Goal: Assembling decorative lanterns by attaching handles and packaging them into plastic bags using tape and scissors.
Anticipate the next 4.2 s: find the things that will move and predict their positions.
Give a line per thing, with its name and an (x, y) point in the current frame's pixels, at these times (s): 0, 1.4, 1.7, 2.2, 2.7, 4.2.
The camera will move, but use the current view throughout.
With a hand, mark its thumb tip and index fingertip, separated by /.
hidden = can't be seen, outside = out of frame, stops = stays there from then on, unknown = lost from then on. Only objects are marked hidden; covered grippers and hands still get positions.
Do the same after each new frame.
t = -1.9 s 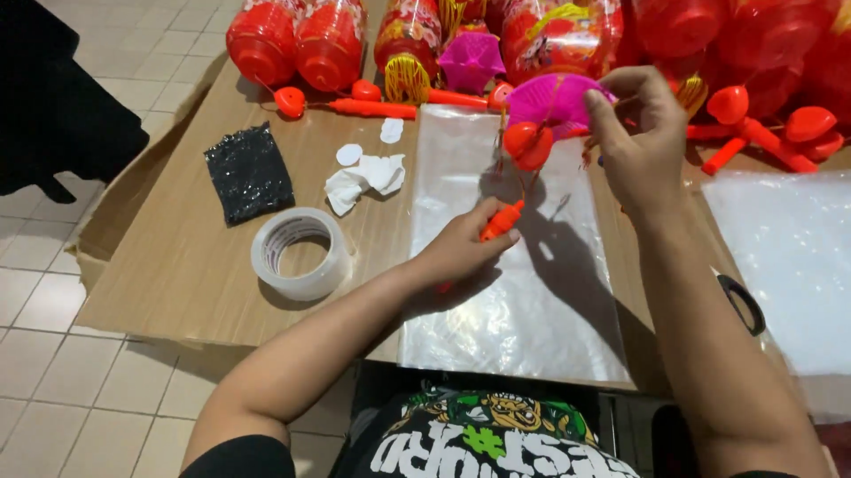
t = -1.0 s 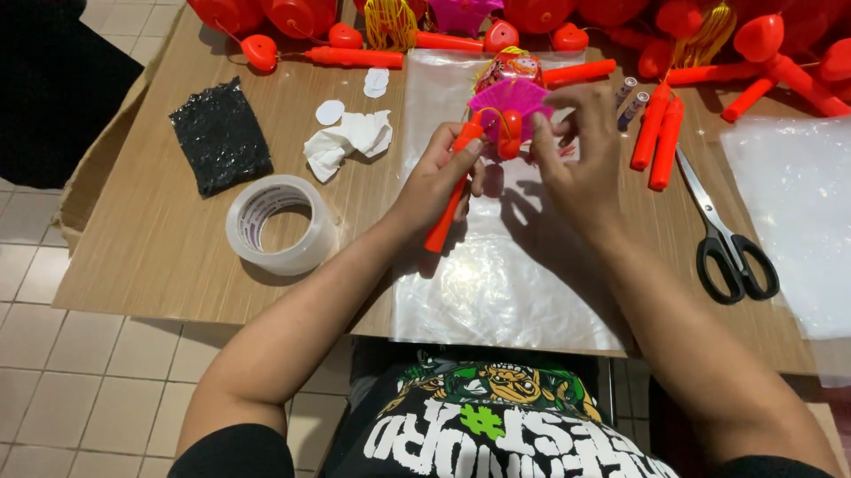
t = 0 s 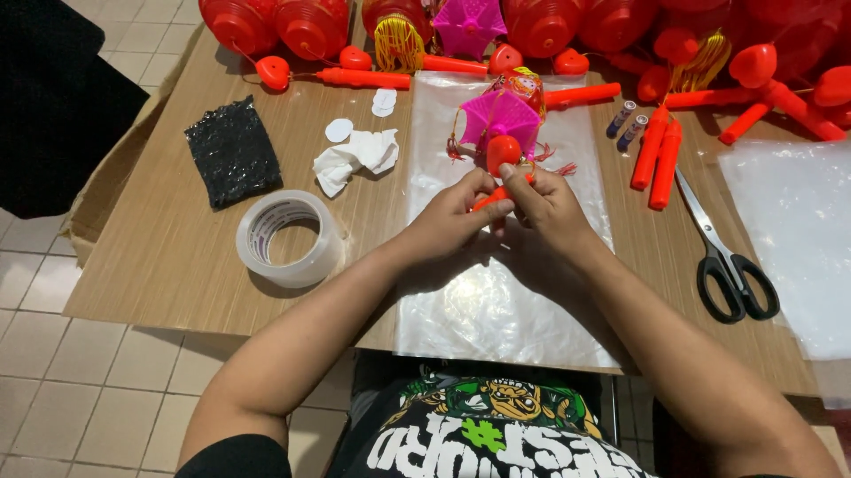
red tube lantern handle: (487, 203) (477, 221) (472, 226) (469, 221) (490, 206) (466, 219)
left hand: (512, 205)/(501, 202) (513, 202)/(506, 198) (503, 189)/(507, 204) (496, 181)/(504, 214) (519, 209)/(510, 181) (488, 183)/(503, 222)
right hand: (499, 163)/(509, 208) (513, 155)/(525, 206) (509, 157)/(523, 212) (515, 158)/(514, 197) (516, 159)/(522, 198) (524, 196)/(504, 177)

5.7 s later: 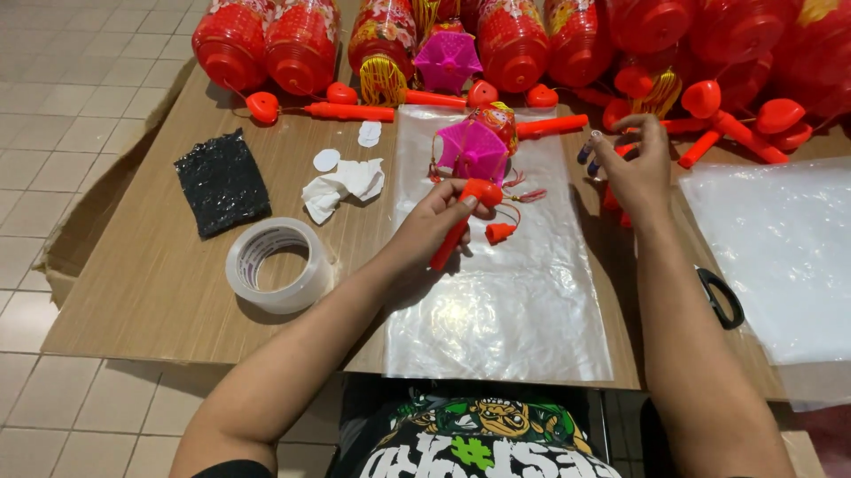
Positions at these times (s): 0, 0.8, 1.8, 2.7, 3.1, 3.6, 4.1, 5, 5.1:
red tube lantern handle: (453, 234) (476, 228) (484, 228) (487, 230) (479, 233) (468, 204) (468, 210) (473, 225) (474, 224)
blue AA battery: (588, 147) (532, 165) (516, 202) (504, 205) hidden hidden hidden hidden hidden
blue AA battery: (597, 163) (555, 174) (536, 213) (528, 189) (504, 186) (478, 182) (494, 202) hidden hidden
left hand: (473, 199)/(481, 193) (497, 224)/(491, 198) (500, 241)/(503, 211) (502, 243)/(502, 209) (506, 243)/(503, 209) (482, 205)/(476, 176) (483, 221)/(485, 190) (486, 234)/(488, 217) (485, 236)/(487, 217)
right hand: (582, 144)/(606, 130) (534, 172)/(537, 150) (507, 223)/(498, 191) (497, 197)/(506, 168) (494, 200)/(497, 166) (500, 248)/(493, 222) (506, 225)/(500, 196) (496, 240)/(491, 219) (493, 237)/(488, 221)

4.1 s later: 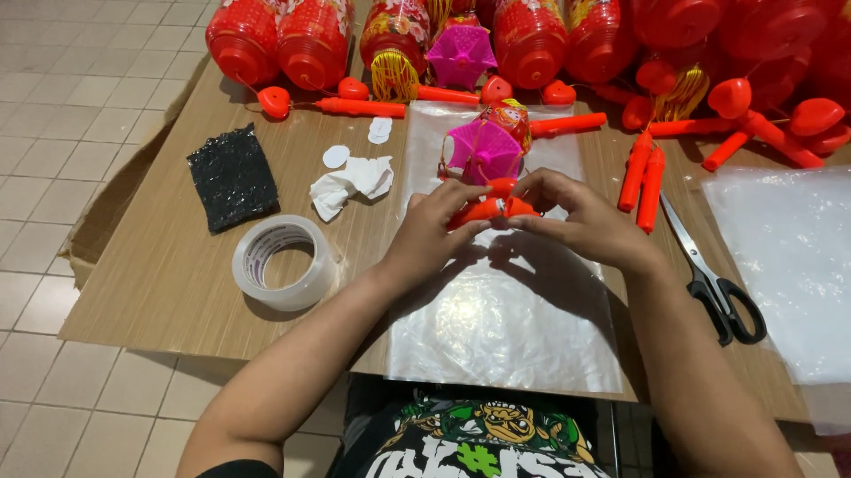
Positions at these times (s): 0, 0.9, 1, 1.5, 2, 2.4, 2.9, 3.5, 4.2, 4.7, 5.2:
small red lantern with pink canopy: (489, 141) (490, 143) (491, 144) (492, 147) (489, 147) (496, 152) (494, 154) stops
red tube lantern handle: (473, 214) (478, 229) (478, 229) (483, 227) (477, 237) (486, 229) (482, 229) (479, 222) (488, 219) stops
left hand: (488, 226)/(491, 193) (490, 239)/(493, 221) (490, 241)/(492, 222) (492, 239)/(492, 221) (486, 239)/(489, 233) (489, 249)/(488, 227) (481, 248)/(489, 219) (476, 245)/(487, 211) (469, 245)/(489, 212) (469, 249)/(495, 210) (469, 246)/(493, 219)
right hand: (511, 230)/(506, 200) (501, 245)/(497, 224) (498, 243)/(494, 225) (499, 236)/(490, 228) (497, 252)/(492, 227) (497, 224)/(493, 240) (491, 223)/(481, 234) (495, 239)/(486, 219) (493, 235)/(484, 211) (494, 241)/(486, 214) (496, 233)/(483, 225)

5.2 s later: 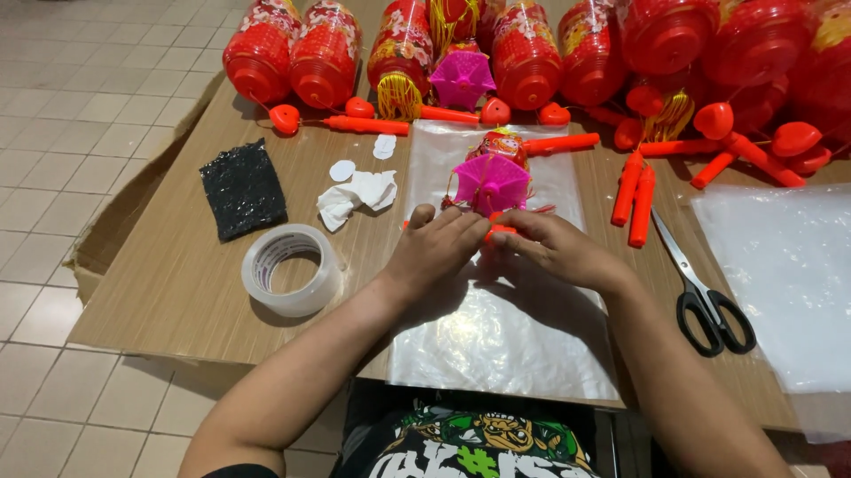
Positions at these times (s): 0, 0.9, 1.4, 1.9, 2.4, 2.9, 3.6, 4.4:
small red lantern with pink canopy: (493, 173) (496, 175) (498, 178) (499, 166) (516, 188) (516, 224) (546, 189) (544, 166)
red tube lantern handle: (488, 232) (486, 235) (484, 237) (481, 234) (475, 204) (508, 136) (426, 140) (436, 182)
left hand: (469, 255)/(492, 228) (471, 262)/(491, 227) (486, 257)/(489, 227) (492, 239)/(498, 229) (482, 211)/(494, 198) (510, 142)/(526, 132) (420, 116)/(442, 126) (435, 150)/(453, 165)
right hand: (495, 242)/(482, 234) (497, 255)/(493, 227) (496, 249)/(489, 234) (504, 243)/(500, 211) (554, 216)/(550, 163) (515, 281)/(500, 218) (610, 167)/(534, 179) (517, 206)/(572, 151)

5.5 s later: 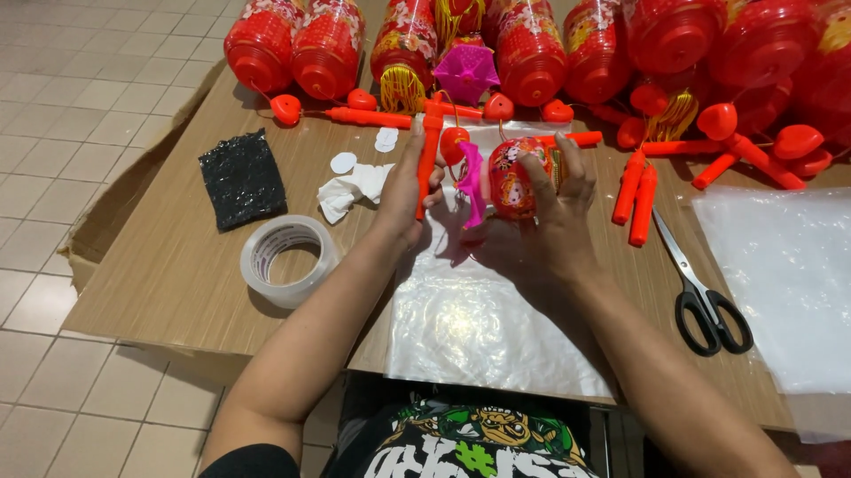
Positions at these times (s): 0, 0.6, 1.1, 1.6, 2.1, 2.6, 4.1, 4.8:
small red lantern with pink canopy: (512, 178) (530, 176) (527, 163) (487, 168) stops
red tube lantern handle: (427, 166) (440, 160) (450, 152) (498, 194) (512, 207) (506, 214) (500, 221) (507, 223)
left hand: (416, 121)/(443, 158) (454, 151)/(455, 162) (468, 161)/(461, 144) (494, 210)/(506, 172) (506, 224)/(519, 195) (519, 237)/(522, 194) (520, 227)/(524, 224) (525, 241)/(518, 208)
right hand: (502, 216)/(514, 159) (511, 210)/(565, 143) (552, 174)/(589, 140) (548, 176)/(536, 215) (545, 175)/(531, 226) (538, 176)/(546, 232) (525, 184)/(536, 241) (533, 182)/(546, 240)

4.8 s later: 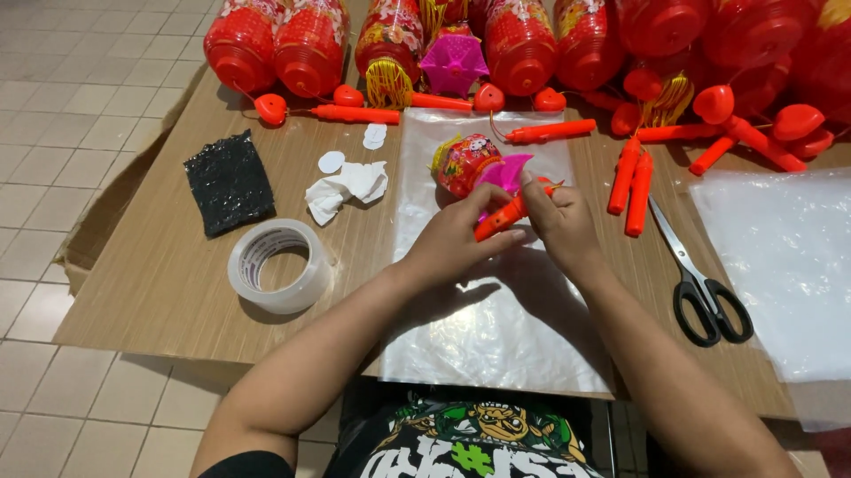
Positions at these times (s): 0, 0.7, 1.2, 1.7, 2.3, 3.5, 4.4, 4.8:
red tube lantern handle: (499, 220) (479, 241) (498, 215) (481, 233) (506, 206) (484, 190) (527, 174) (520, 186)
blue AA battery: hidden hidden hidden hidden hidden (483, 175) (473, 197) (466, 219)
left hand: (517, 238)/(510, 205) (507, 212)/(519, 223) (505, 226)/(511, 192) (506, 210)/(521, 223) (511, 212)/(519, 203) (498, 202)/(490, 175) (424, 164)/(496, 169) (430, 166)/(500, 177)
right hand: (523, 177)/(540, 237) (520, 173)/(534, 234) (530, 168)/(537, 230) (530, 170)/(519, 224) (538, 167)/(543, 227) (486, 242)/(498, 195) (535, 184)/(533, 161) (534, 189)/(526, 168)

